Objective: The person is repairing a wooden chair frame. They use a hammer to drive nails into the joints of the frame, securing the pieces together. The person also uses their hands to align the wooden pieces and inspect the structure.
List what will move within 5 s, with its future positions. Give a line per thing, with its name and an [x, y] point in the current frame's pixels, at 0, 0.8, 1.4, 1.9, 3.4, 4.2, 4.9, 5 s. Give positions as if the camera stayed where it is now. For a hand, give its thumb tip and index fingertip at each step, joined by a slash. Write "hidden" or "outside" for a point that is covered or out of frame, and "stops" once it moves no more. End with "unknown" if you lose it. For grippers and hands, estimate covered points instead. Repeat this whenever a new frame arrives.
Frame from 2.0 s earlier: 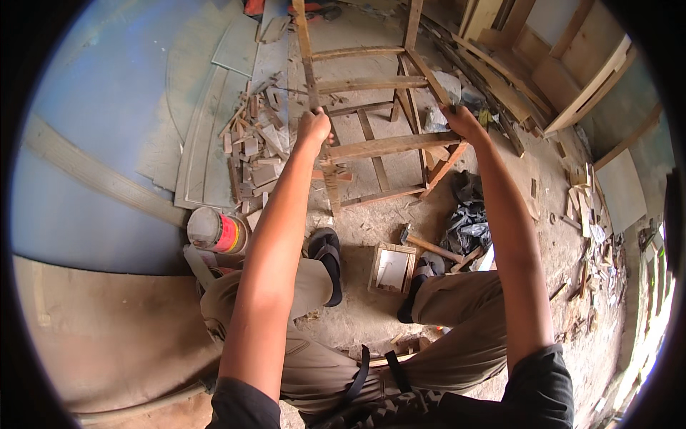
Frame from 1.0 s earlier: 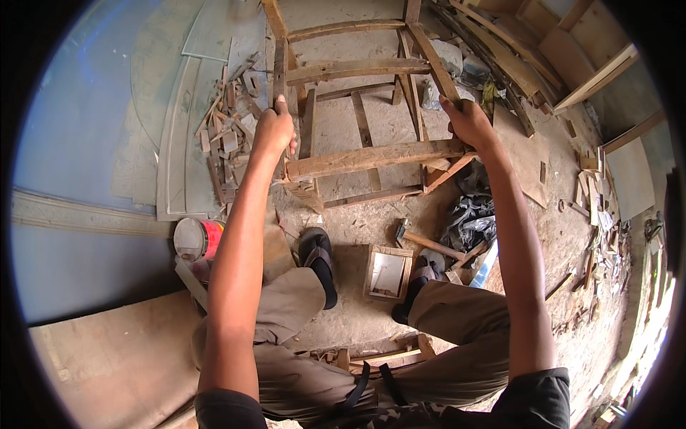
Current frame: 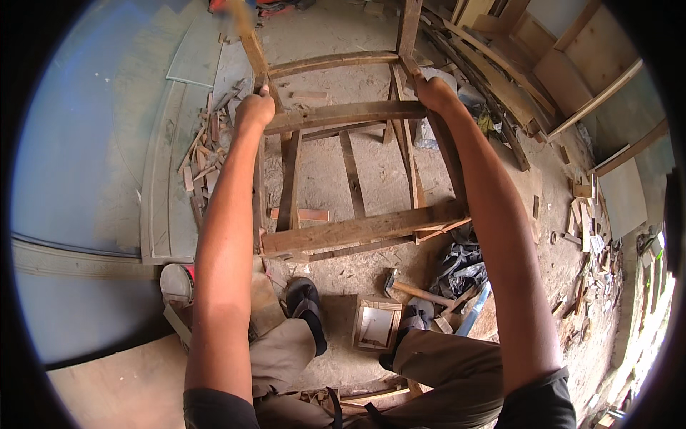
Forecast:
left hand: [266, 84]/[258, 103] [269, 83]/[262, 102] [273, 86]/[263, 106] [273, 87]/[262, 106] [270, 85]/[259, 100] [270, 86]/[259, 99] [270, 80]/[260, 96] [266, 81]/[243, 92]
right hand: [412, 70]/[427, 91] [414, 67]/[430, 88] [412, 68]/[425, 89] [406, 85]/[426, 96] [412, 87]/[427, 91] [414, 85]/[429, 91] [410, 71]/[434, 72] [409, 66]/[436, 66]

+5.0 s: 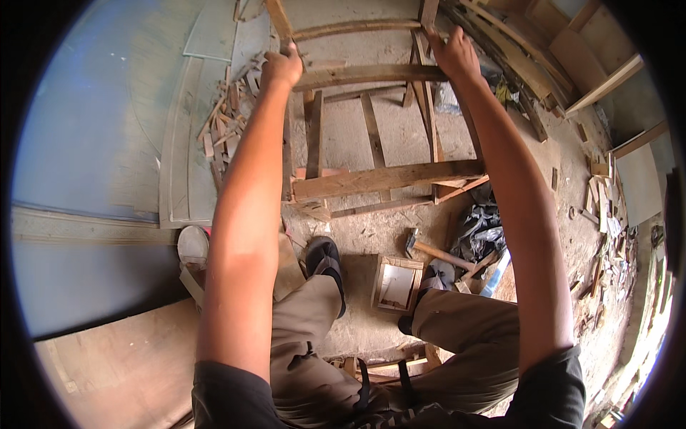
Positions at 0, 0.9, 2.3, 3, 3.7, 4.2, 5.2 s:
wooden chair frame: [366, 90] [373, 93] [401, 244] [398, 192] [394, 154] [400, 168] [405, 182]
left hand: [293, 44]/[270, 56] [302, 127]/[275, 102] [295, 170]/[292, 192] [284, 205]/[281, 197] [325, 218]/[316, 231] [324, 231]/[316, 234] [350, 189]/[327, 154]
right hand: [428, 31]/[454, 33] [453, 109]/[470, 84] [502, 163]/[507, 175] [499, 196]/[506, 178] [480, 213]/[493, 208] [478, 214]/[514, 196] [469, 199]/[500, 177]

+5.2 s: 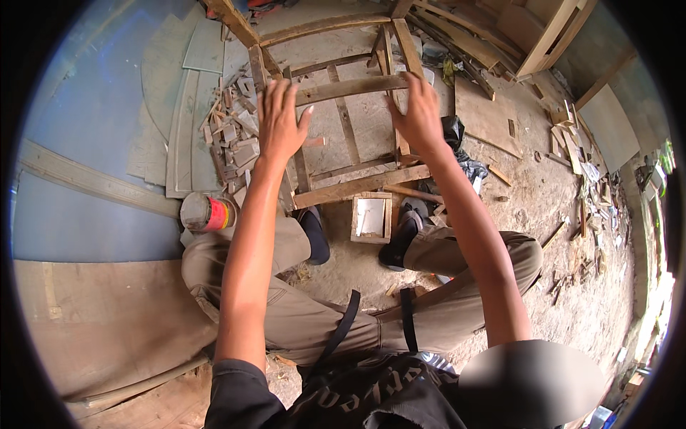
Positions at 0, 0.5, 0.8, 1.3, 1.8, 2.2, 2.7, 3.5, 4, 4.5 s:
wooden chair frame: [341, 91] [332, 71] [334, 98] [351, 136] [356, 138] [349, 117] [343, 119] [337, 102] [335, 119] [339, 94]
wooden-handled hammer: [409, 193] [409, 193] [409, 193] [409, 193] [409, 193] [409, 193] [409, 193] [409, 193] [376, 134] [386, 125]
left hand: [308, 105]/[291, 83] [286, 121]/[275, 125] [271, 133]/[268, 135] [265, 152]/[293, 165] [267, 154]/[294, 167] [271, 145]/[287, 160] [266, 151]/[280, 167] [274, 118]/[294, 123] [260, 132]/[260, 131] [357, 77]/[340, 89]
right hand: [389, 96]/[405, 75] [413, 120]/[420, 124] [433, 134]/[433, 133] [443, 135]/[425, 145] [442, 136]/[427, 155] [432, 123]/[426, 150] [435, 131]/[421, 153] [389, 109]/[396, 110] [390, 182]/[396, 166] [424, 176]/[422, 176]

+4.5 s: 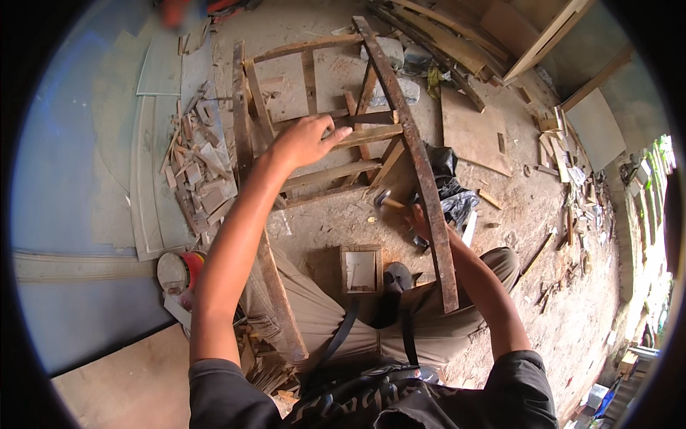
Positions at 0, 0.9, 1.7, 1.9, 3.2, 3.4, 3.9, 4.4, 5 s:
wooden chair frame: [334, 145] [358, 142] [362, 140] [363, 139] [366, 139] [368, 138] [368, 140] [348, 141] [347, 143]
wooden-handled hammer: [399, 207] [473, 146] [503, 150] [470, 163] [472, 146] [477, 152] [496, 141] [433, 209] [406, 219]
left hand: [358, 125]/[334, 134] [374, 132]/[337, 149] [371, 127]/[336, 142] [369, 126]/[334, 143] [369, 125]/[334, 140] [370, 127]/[336, 141] [367, 127]/[335, 138] [282, 138]/[251, 120] [275, 141]/[272, 147]
right hand: [424, 214]/[421, 213] [477, 181]/[481, 190] [488, 182]/[493, 191] [467, 191]/[474, 195] [460, 179]/[465, 183] [465, 182]/[470, 185] [477, 170]/[479, 175] [428, 201]/[430, 203] [444, 119]/[425, 127]

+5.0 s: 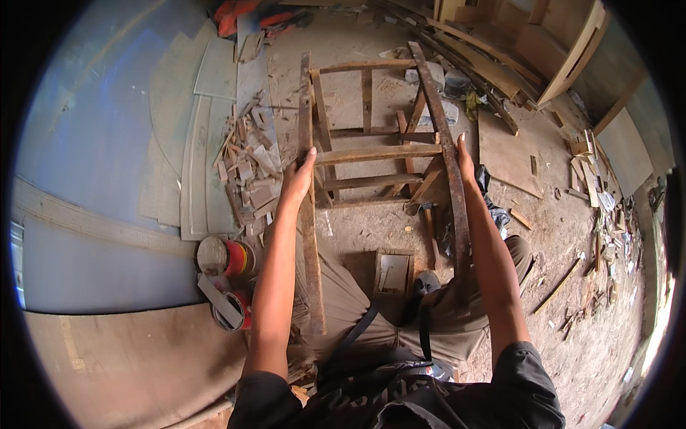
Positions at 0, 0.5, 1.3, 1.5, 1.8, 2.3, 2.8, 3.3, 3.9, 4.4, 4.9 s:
wooden chair frame: [375, 156] [374, 162] [374, 159] [372, 158] [372, 164] [368, 151] [326, 139] [327, 140] [339, 126] [350, 132] [349, 128]
left hand: [314, 148]/[310, 156] [314, 157]/[309, 162] [317, 173]/[301, 148] [317, 173]/[304, 149] [319, 191]/[295, 182] [309, 177]/[286, 165] [261, 139]/[248, 121] [292, 125]/[309, 138] [283, 105]/[304, 116] [294, 101]/[307, 117] [304, 93]/[305, 111]
right hand: [461, 135]/[445, 144] [460, 144]/[448, 160] [440, 176]/[458, 153] [438, 173]/[456, 156] [438, 181]/[444, 189] [422, 179]/[429, 189] [399, 146]/[402, 153] [393, 87]/[398, 57] [424, 107]/[434, 97] [423, 122]/[437, 126] [409, 89]/[425, 93]

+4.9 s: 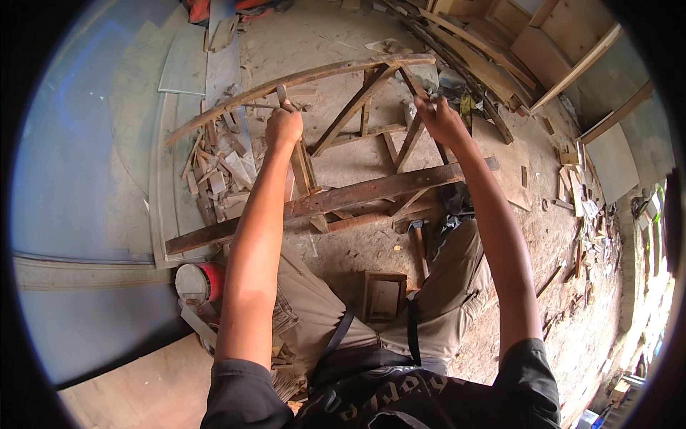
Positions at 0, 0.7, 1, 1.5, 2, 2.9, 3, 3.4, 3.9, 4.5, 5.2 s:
right hand: [418, 104]/[432, 107] [414, 90]/[424, 102] [414, 86]/[422, 98] [417, 87]/[424, 103] [410, 83]/[422, 93] [411, 92]/[420, 100] [410, 94]/[423, 99] [411, 104]/[418, 104] [416, 100]/[427, 102] [409, 101]/[418, 98] [408, 102]/[414, 101]

